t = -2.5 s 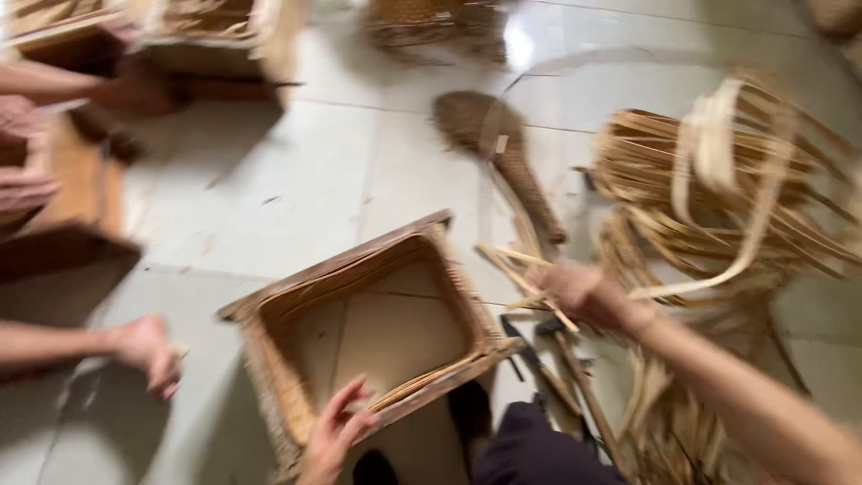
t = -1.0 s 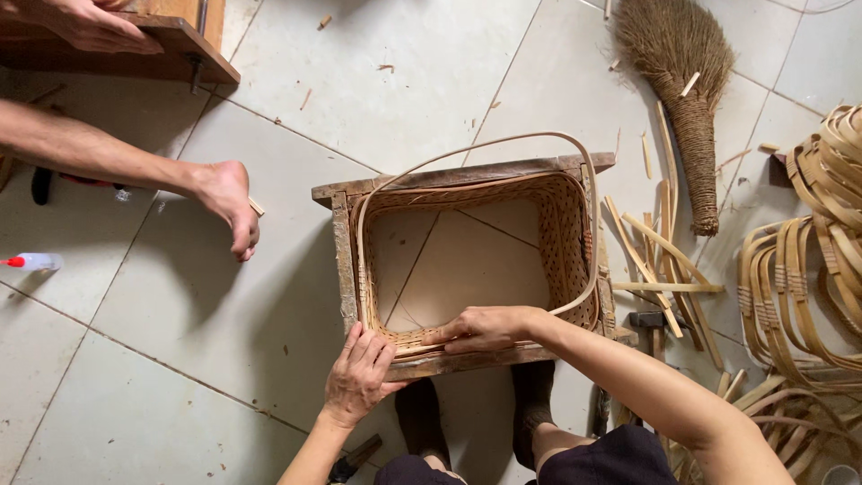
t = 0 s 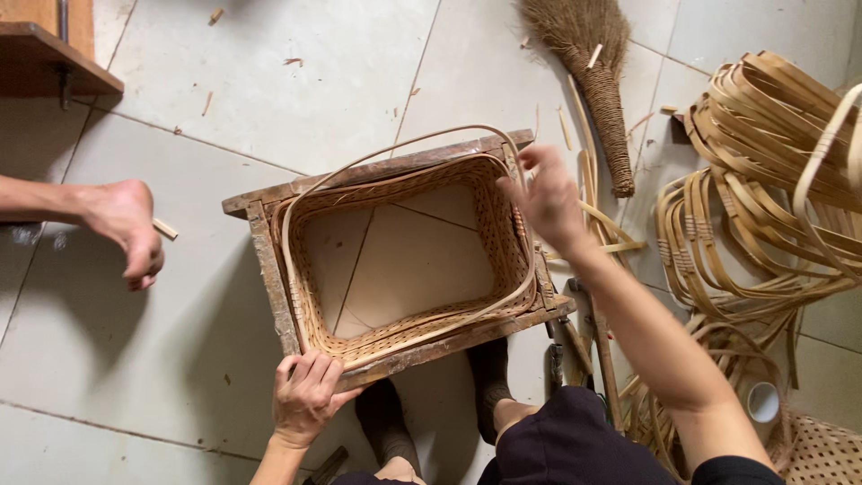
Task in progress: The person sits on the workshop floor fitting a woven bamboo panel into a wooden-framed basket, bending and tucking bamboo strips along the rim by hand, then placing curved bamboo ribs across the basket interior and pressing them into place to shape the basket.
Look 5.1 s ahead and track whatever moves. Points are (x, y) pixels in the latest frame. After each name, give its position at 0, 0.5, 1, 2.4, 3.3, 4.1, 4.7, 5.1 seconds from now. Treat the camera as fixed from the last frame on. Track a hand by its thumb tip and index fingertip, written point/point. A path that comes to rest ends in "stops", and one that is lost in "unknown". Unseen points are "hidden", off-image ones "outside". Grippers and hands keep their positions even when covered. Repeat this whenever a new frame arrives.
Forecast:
thin bamboo rim hoop: (408, 248) (394, 246) (399, 256) (402, 243) (398, 265) (399, 271) stops
left hand: (357, 389)/(337, 361) (356, 391)/(336, 364) (355, 389)/(335, 362) (365, 364)/(343, 341) (378, 388)/(352, 367) (385, 396)/(355, 384) (385, 406)/(354, 387) (279, 280)/(260, 276)
right hand: (496, 193)/(509, 173) (489, 167)/(497, 160) (508, 211)/(520, 192) (519, 303)/(526, 291) (515, 334)/(520, 319) (363, 196)/(354, 176) (383, 193)/(381, 187) (391, 203)/(391, 199)

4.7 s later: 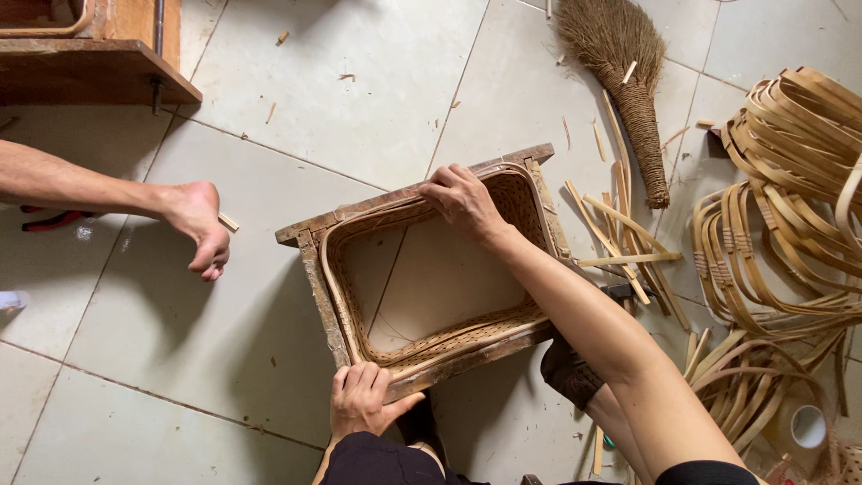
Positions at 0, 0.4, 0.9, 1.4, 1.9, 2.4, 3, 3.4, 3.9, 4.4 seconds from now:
left hand: (417, 397)/(389, 376) (325, 272)/(307, 268) (329, 273)/(303, 278) (337, 303)/(318, 290) (347, 318)/(312, 305) (426, 217)/(428, 186) (439, 215)/(437, 205) (444, 216)/(442, 206) (444, 218)/(442, 204) (431, 206)/(434, 202)
right hand: (424, 195)/(422, 189) (431, 204)/(431, 201) (441, 222)/(439, 217) (430, 211)/(430, 209) (431, 210)/(432, 209) (446, 206)/(442, 193) (333, 313)/(341, 290) (342, 310)/(345, 297) (345, 309)/(348, 298) (411, 304)/(414, 297)

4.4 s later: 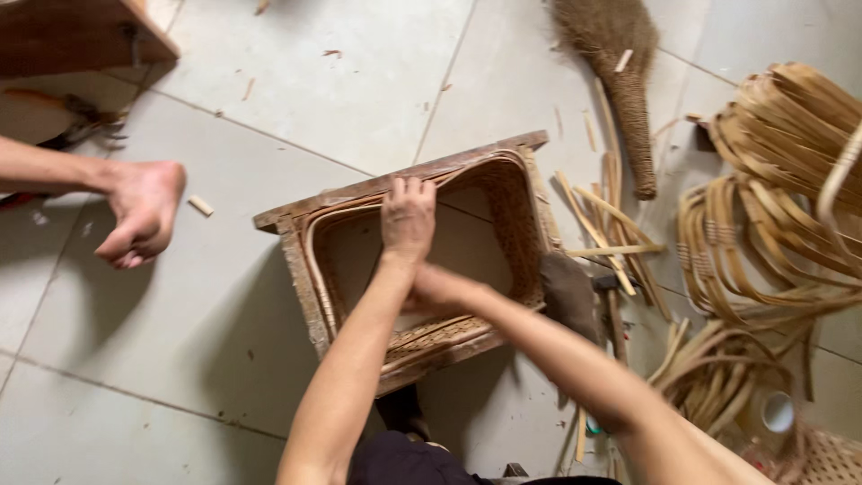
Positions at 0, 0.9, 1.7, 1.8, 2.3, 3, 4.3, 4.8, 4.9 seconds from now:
thin bamboo rim hoop: (423, 261) (412, 260) (425, 275) (424, 275) (430, 247) outside (744, 68) (478, 238) (476, 244)
left hand: (419, 192)/(423, 188) (417, 189)/(420, 189) (424, 259)/(419, 241) (420, 243)/(411, 235) (315, 124)/(313, 114) (389, 237)/(382, 208) (453, 302)/(444, 251) (357, 328)/(346, 305) (358, 339)/(345, 315)
right hand: (398, 294)/(400, 286) (534, 216)/(533, 205) (520, 213)/(520, 206) (522, 198)/(525, 192) (552, 150)/(553, 133) outside (593, 210)/(583, 206) (467, 347)/(428, 327) (466, 352)/(428, 330)

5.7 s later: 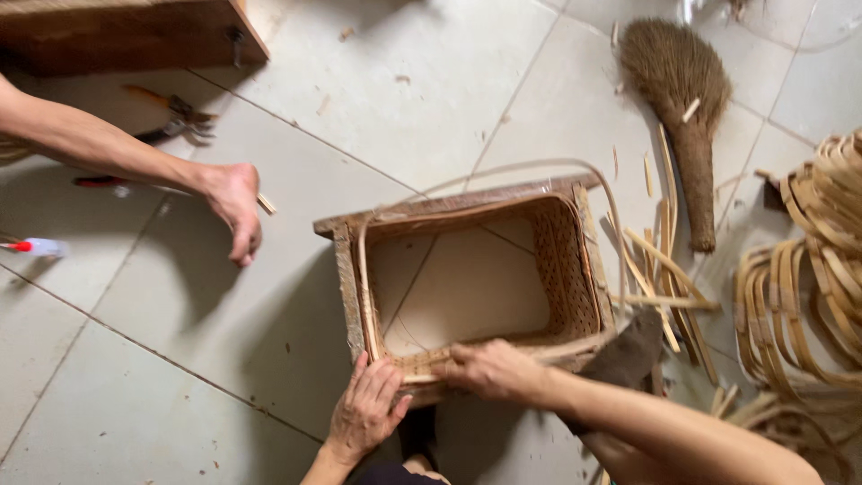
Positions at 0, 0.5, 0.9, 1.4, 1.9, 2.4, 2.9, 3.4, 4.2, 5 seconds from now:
thin bamboo rim hoop: (488, 272) (471, 280) (464, 278) (449, 272) (452, 282) (453, 280) (458, 273) (463, 279) (471, 291) (470, 293)
left hand: (409, 396)/(398, 371) (415, 413)/(398, 381) (410, 410)/(392, 384) (404, 413)/(383, 385) (402, 412)/(381, 383) (406, 403)/(387, 379) (415, 386)/(392, 366) (419, 391)/(399, 367) (359, 265)/(345, 264) (360, 263)/(326, 263)
right hand: (459, 385)/(434, 368) (450, 386)/(433, 377) (479, 333)/(468, 330) (570, 199)/(568, 209) (580, 241)/(579, 241) (585, 355)/(581, 340) (575, 344)/(584, 319) (496, 292)/(499, 272) (446, 228)/(442, 220) (447, 244)/(447, 239)

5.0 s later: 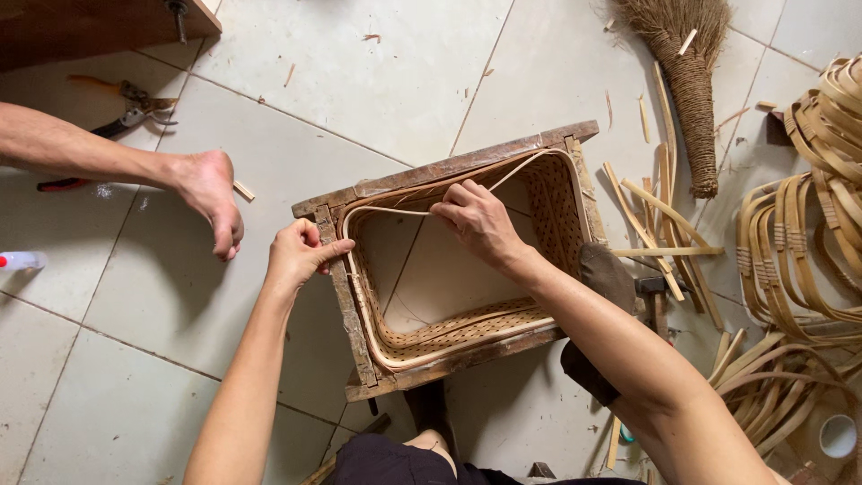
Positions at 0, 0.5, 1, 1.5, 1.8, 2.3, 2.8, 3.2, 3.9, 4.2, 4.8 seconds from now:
thin bamboo rim hoop: (466, 263) (465, 260) (466, 261) (467, 260) (467, 259) (469, 258) (468, 257) (456, 259) (446, 258) stops
left hand: (349, 243)/(314, 246) (361, 295)/(336, 286) (442, 200)/(448, 175) (448, 196)/(451, 193) (455, 195)/(455, 197) (459, 197)/(460, 197) (460, 201)/(460, 197) (445, 193)/(448, 190) (444, 182)/(444, 185) (452, 205)/(447, 205) (440, 202)/(443, 210)
right hand: (437, 215)/(436, 209) (435, 208)/(431, 201) (449, 218)/(445, 194) (378, 300)/(382, 276) (356, 288)/(364, 277) (365, 289)/(367, 281) (358, 290)/(364, 278) (476, 264)/(480, 257) (587, 211)/(584, 206) (583, 211)/(581, 202) (573, 206)/(579, 203)

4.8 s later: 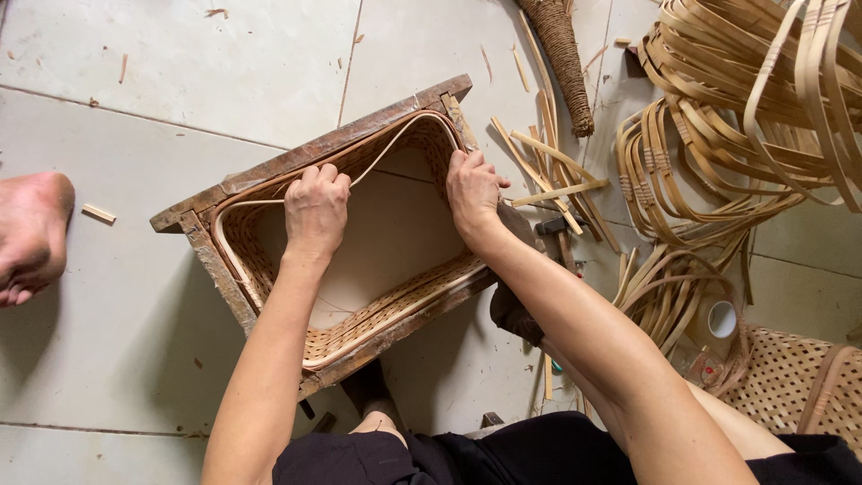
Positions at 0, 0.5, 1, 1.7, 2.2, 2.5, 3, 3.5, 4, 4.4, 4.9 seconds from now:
thin bamboo rim hoop: (350, 242) (349, 241) (359, 244) (372, 234) stops
wooden clamp with black binding: (323, 424) (323, 424) hidden hidden hidden (294, 467) (119, 447) (196, 281) (213, 243) (192, 273) (218, 291)
left hand: (334, 184)/(339, 192) (341, 182)/(336, 188) (348, 181)/(342, 178) (283, 261)/(244, 211) (312, 439)/(267, 419) (322, 451)/(288, 434) (135, 460)/(115, 432) (195, 308)/(212, 274) (271, 302)/(242, 286) (279, 300)/(257, 286) (271, 304)/(256, 302)
right hand: (470, 164)/(474, 160) (481, 177)/(486, 169) (540, 244)/(507, 222) (537, 263)/(536, 239) (575, 296)/(573, 286) (581, 255)/(581, 248) (427, 329)/(384, 252) (307, 256)/(194, 175) (297, 247)/(198, 173) (215, 261)/(133, 245) (197, 277)/(190, 292)

